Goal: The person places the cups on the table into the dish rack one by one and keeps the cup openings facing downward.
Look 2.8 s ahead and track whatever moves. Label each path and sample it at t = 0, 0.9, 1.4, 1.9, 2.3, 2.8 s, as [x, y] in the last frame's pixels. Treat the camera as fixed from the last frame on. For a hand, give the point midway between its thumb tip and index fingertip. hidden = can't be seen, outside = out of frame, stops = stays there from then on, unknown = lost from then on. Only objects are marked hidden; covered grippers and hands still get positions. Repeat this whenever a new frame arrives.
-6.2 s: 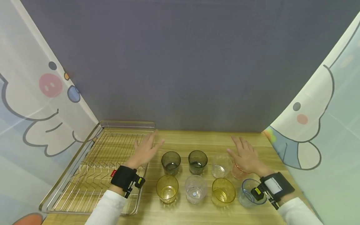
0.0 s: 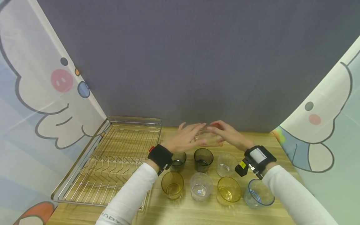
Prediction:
pink transparent cup: hidden [205, 137] [203, 137] [202, 136] [197, 133] [189, 130]

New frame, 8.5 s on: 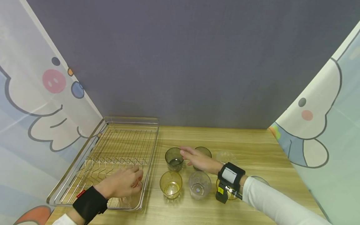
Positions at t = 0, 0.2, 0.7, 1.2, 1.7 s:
left hand: [136, 189] [137, 190] [138, 189] [143, 162] [150, 144]
right hand: [179, 152] [179, 152] [181, 149] [190, 140] [199, 130]

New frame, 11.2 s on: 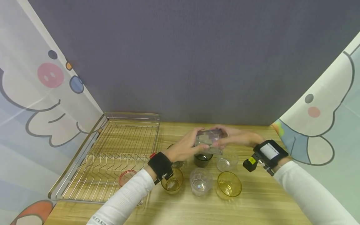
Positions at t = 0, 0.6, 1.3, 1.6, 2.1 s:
blue transparent cup: [209, 141] [204, 140] [200, 138] [193, 134] [182, 127]
left hand: [207, 136] [197, 130] [192, 129] [185, 125] [173, 118]
right hand: [212, 139] [207, 137] [207, 133] [214, 125] [225, 117]

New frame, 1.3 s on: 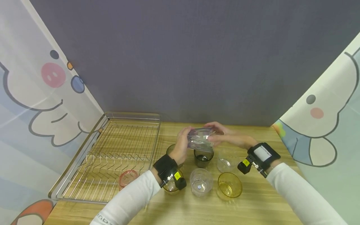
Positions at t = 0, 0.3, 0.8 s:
blue transparent cup: [200, 139] [193, 134] [183, 128]
left hand: [193, 130] [186, 126] [174, 118]
right hand: [208, 134] [215, 126] [226, 118]

